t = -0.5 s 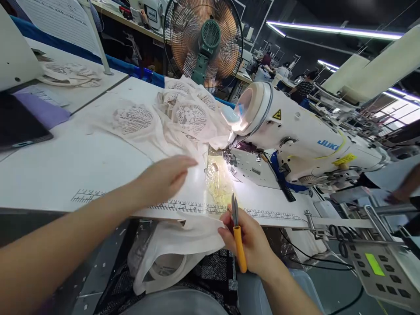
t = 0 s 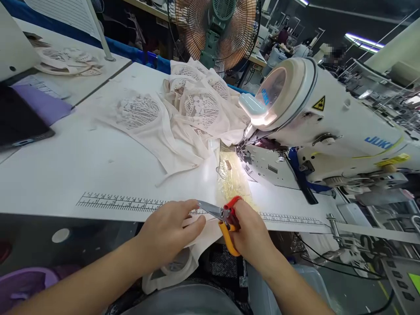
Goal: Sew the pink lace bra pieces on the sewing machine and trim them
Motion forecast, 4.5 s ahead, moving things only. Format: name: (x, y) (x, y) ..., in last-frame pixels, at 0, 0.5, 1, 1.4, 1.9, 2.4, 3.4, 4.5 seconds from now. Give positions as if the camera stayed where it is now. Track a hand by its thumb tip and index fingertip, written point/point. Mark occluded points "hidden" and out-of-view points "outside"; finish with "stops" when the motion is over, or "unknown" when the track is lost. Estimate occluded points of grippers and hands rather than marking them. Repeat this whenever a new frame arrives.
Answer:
red and orange scissors: (225, 217) (223, 223) (224, 214) (224, 217) (221, 229) (224, 247) stops
pink lace bra piece: (187, 249) (201, 240) (196, 238) (204, 238) (208, 227) (207, 228) (214, 224) (210, 229)
left hand: (193, 216)/(194, 220) (181, 231)/(198, 231) (172, 267)/(193, 261) (195, 230)/(202, 213) (199, 219)/(201, 227) (181, 236)/(202, 224) (187, 233)/(205, 222) (182, 232)/(204, 221)
right hand: (232, 221)/(231, 224) (235, 219)/(224, 218) (235, 218)/(234, 221) (234, 214)/(227, 216) (237, 216)/(228, 227) (238, 233)/(224, 226) stops

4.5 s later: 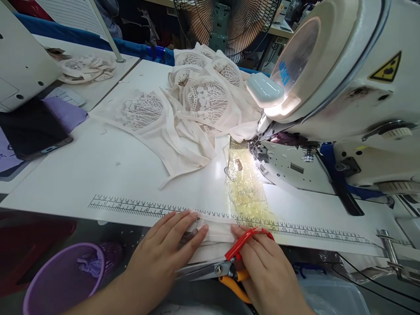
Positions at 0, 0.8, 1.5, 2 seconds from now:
left hand: (183, 242)/(207, 230) (190, 244)/(207, 224) (191, 239)/(206, 225) (192, 239)/(207, 225)
right hand: (244, 253)/(229, 235) (243, 242)/(231, 232) (242, 251)/(228, 233) (242, 250)/(228, 233)

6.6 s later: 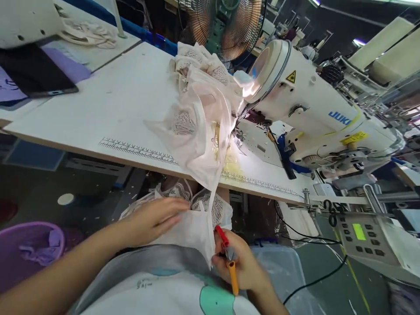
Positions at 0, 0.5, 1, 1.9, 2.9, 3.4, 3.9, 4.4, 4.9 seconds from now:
red and orange scissors: (229, 257) (237, 229) (228, 215) (242, 213) (240, 225) (246, 222) (231, 222) (225, 227) (240, 219)
pink lace bra piece: (184, 227) (173, 230) (170, 230) (214, 230) (216, 222) (214, 217) (204, 213) (205, 218) (209, 222)
left hand: (175, 217)/(187, 212) (201, 213)/(197, 224) (196, 212)/(190, 224) (216, 212)/(219, 219) (220, 216)/(219, 216) (203, 212)/(208, 221) (189, 217)/(196, 207) (205, 211)/(199, 223) (214, 210)/(201, 223)
right hand: (217, 262)/(222, 258) (228, 247)/(236, 238) (217, 231)/(236, 220) (232, 223)/(228, 218) (227, 218)/(233, 221) (230, 222)/(234, 218) (219, 220)/(229, 217) (211, 223)/(218, 221) (221, 222)/(224, 224)

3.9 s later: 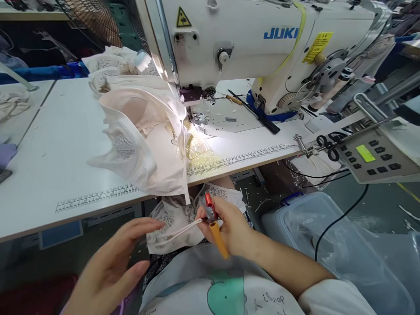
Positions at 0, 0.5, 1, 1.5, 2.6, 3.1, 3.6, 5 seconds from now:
red and orange scissors: (213, 223) (207, 234) (214, 221) (232, 237) (232, 228) (289, 211) (346, 194) (227, 256)
pink lace bra piece: (177, 232) (181, 236) (179, 243) (190, 244) (191, 239) (202, 222) (178, 227) hidden
pink lace bra piece: (138, 144) (138, 144) (138, 144) (138, 144) (138, 144) (138, 144) (138, 144) (169, 259)
left hand: (151, 252)/(161, 234) (175, 231)/(177, 244) (179, 228)/(176, 245) (196, 224)/(189, 240) (195, 218)/(190, 235) (169, 237)/(175, 216) (144, 263)/(153, 244) (159, 248)/(172, 230)
right hand: (200, 228)/(208, 221) (190, 238)/(198, 231) (186, 239)/(202, 232) (228, 269)/(245, 240) (208, 245)/(224, 232) unknown

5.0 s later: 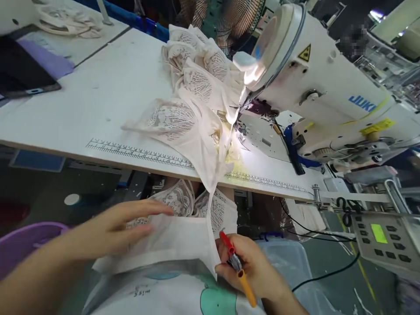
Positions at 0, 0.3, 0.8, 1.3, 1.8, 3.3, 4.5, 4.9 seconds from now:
red and orange scissors: (236, 265) (245, 258) (233, 223) (240, 222) (229, 220) (236, 233) (251, 226) (253, 245)
pink lace bra piece: (167, 241) (178, 242) (163, 240) (164, 236) (198, 241) (198, 225) (202, 230) (210, 234)
left hand: (169, 227)/(184, 215) (207, 222)/(213, 232) (198, 221)/(193, 235) (201, 223)/(192, 238) (212, 222)/(219, 228) (197, 228)/(208, 213) (231, 214)/(216, 224) unknown
right hand: (216, 268)/(229, 266) (230, 279)/(233, 260) (224, 249)/(244, 228) (229, 241)/(241, 227) (212, 239)/(220, 229) (224, 232)/(233, 229) (226, 240)/(229, 228) (247, 265)/(254, 255)

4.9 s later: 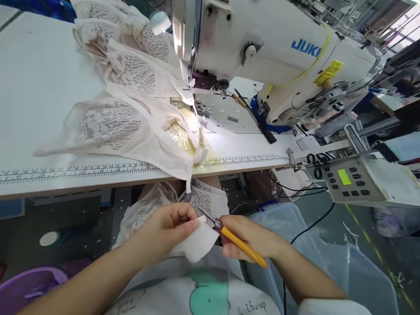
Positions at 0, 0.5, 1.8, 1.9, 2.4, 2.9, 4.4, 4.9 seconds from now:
red and orange scissors: (226, 232) (235, 232) (245, 224) (229, 231) (270, 217) (303, 206) (206, 262) (199, 215)
pink lace bra piece: (179, 238) (189, 237) (192, 234) (192, 237) (213, 218) (172, 220) hidden hidden
pink lace bra piece: (121, 129) (121, 129) (121, 129) (121, 129) (121, 129) (121, 129) (149, 258) (136, 254)
right hand: (218, 257)/(232, 241) (230, 259)/(248, 237) (223, 238)/(234, 228) (210, 233)/(227, 234) unknown

